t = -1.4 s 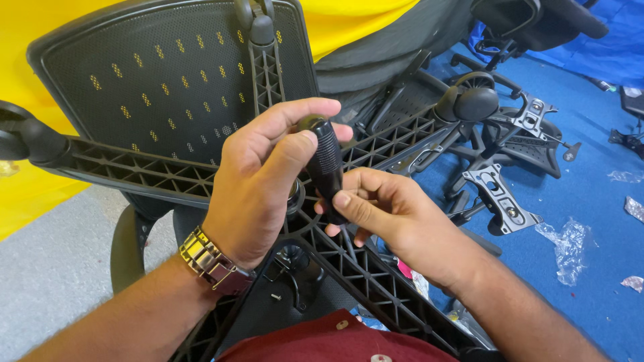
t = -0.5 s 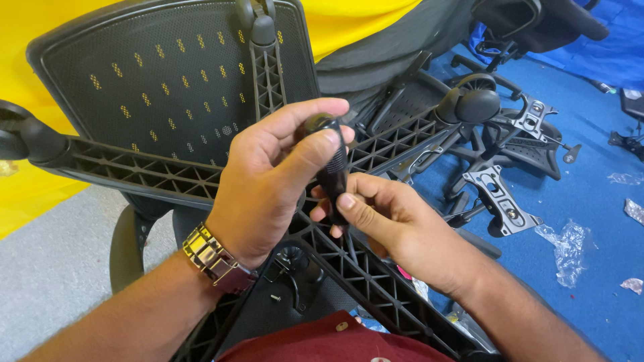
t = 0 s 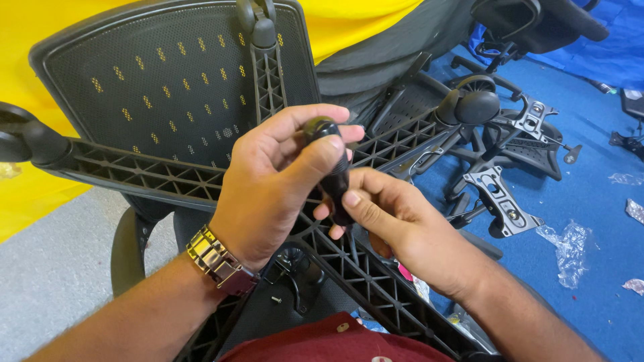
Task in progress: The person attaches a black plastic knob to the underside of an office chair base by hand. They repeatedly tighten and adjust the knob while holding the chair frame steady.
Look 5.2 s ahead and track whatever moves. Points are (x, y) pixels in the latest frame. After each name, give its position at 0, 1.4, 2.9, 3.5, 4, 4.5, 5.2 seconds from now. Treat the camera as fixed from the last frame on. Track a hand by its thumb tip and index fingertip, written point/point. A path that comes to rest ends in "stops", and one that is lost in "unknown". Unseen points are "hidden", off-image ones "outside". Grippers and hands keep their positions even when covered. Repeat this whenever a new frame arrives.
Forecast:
black-handled screwdriver: (333, 177) (324, 173) (334, 184) (339, 180) (342, 184) (349, 179) (327, 172)
left hand: (334, 143)/(344, 116) (315, 140)/(332, 111) (340, 147)/(346, 112) (343, 148)/(343, 118) (356, 152)/(357, 115) (349, 155)/(352, 120) (318, 141)/(332, 109)
right hand: (341, 209)/(333, 207) (337, 209)/(327, 216) (336, 214)/(338, 208) (330, 212)/(341, 200) (328, 218)/(336, 212) (335, 213)/(334, 199) (344, 203)/(329, 210)

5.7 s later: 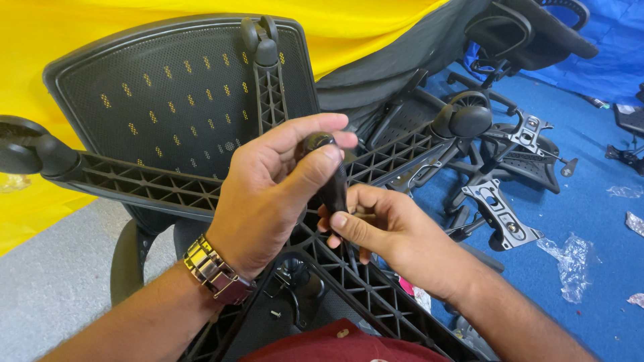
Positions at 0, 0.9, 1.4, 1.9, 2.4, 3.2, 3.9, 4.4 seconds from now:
right hand: (334, 222)/(325, 227) (339, 214)/(328, 225) (344, 213)/(324, 218) (338, 217)/(331, 227) (338, 215)/(326, 225) (341, 213)/(330, 215) (344, 210)/(328, 222) (346, 211)/(326, 220)

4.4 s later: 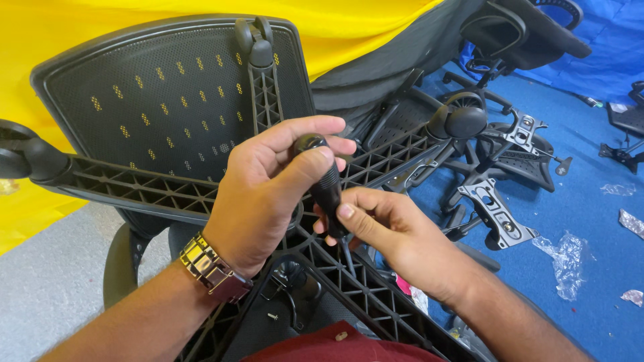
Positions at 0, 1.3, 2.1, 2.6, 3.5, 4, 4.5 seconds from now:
black-handled screwdriver: (324, 187) (334, 187) (334, 185) (316, 146) (303, 154) (293, 161) (291, 163)
left hand: (325, 155)/(338, 126) (326, 152)/(342, 128) (331, 158)/(337, 125) (298, 106)/(316, 84) (314, 172)/(303, 128) (313, 172)/(314, 139) (303, 173)/(310, 142)
right hand: (342, 214)/(322, 223) (332, 220)/(336, 220) (344, 214)/(326, 215) (321, 195)/(316, 191) (295, 201)/(287, 179) (292, 215)/(296, 190) (281, 225)/(288, 190)

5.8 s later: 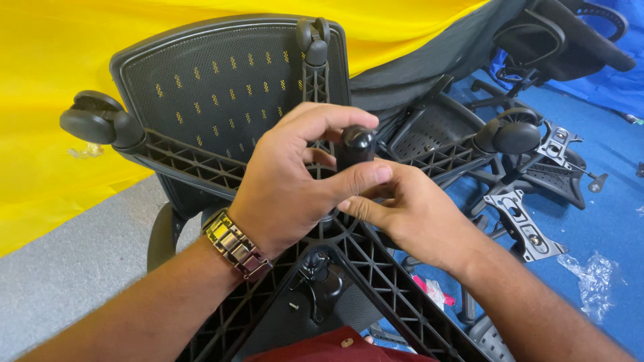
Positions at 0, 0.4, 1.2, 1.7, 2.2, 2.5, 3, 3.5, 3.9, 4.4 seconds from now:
black-handled screwdriver: (355, 157) (358, 152) (343, 151) (333, 157) (323, 155) (330, 163) (335, 166) (334, 160) (339, 155) (348, 157)
left hand: (380, 178)/(369, 125) (371, 167)/(379, 117) (363, 160)/(360, 116) (351, 164)/(351, 123) (325, 159)/(333, 119) (326, 174)/(332, 129) (345, 190)/(348, 139) (348, 179)/(348, 130) (343, 176)/(345, 124) (344, 174)/(346, 119)
right hand: (344, 206)/(341, 185) (349, 203)/(341, 183) (344, 207)/(339, 196) (333, 206)/(327, 197) (326, 198)/(319, 189) (320, 208)/(331, 198) (327, 206)/(323, 179) (326, 210)/(321, 174) (332, 201)/(327, 169) (334, 201)/(330, 170)

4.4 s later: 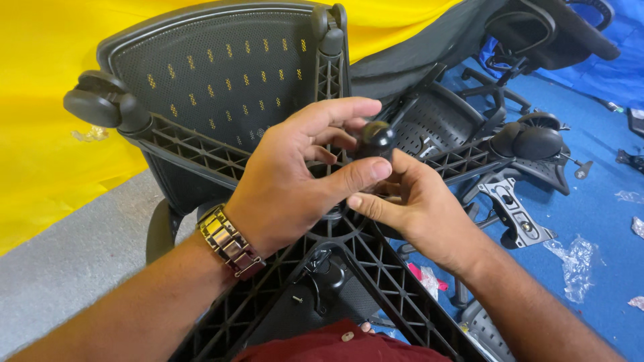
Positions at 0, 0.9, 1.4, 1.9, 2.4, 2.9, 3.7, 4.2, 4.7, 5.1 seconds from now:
left hand: (375, 173)/(374, 113) (389, 172)/(388, 127) (391, 174)/(391, 124) (388, 164)/(386, 112) (390, 158)/(387, 117) (372, 148)/(377, 104) (382, 147)/(371, 88) (376, 149)/(381, 106) (377, 153)/(379, 118) (378, 150)/(383, 108)
right hand: (356, 199)/(348, 166) (362, 204)/(356, 162) (361, 204)/(350, 182) (356, 198)/(342, 179) (354, 200)/(344, 179) (355, 193)/(342, 167) (357, 197)/(344, 169) (358, 199)/(348, 176) (351, 204)/(340, 184) (355, 200)/(345, 183)

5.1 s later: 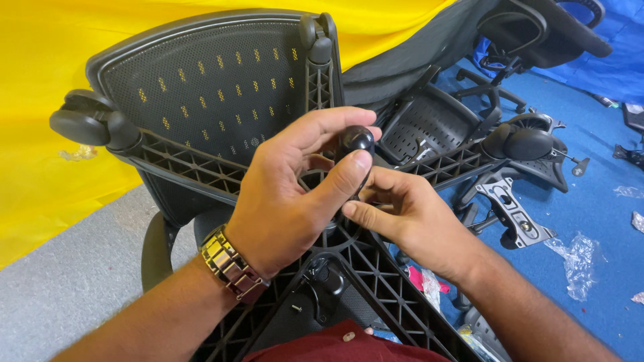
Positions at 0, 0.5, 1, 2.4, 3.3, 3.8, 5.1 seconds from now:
black-handled screwdriver: (355, 161) (360, 161) (361, 163) (362, 149) (367, 148) (362, 155) (348, 174)
left hand: (364, 164)/(369, 121) (384, 177)/(379, 124) (384, 181)/(377, 131) (381, 165)/(372, 118) (390, 165)/(382, 117) (395, 174)/(384, 125) (404, 187)/(399, 119)
right hand: (347, 211)/(337, 193) (345, 211)/(336, 187) (350, 211)/(341, 191) (351, 201)/(341, 178) (355, 200)/(344, 176) (353, 201)/(343, 168) (349, 219)/(337, 178)

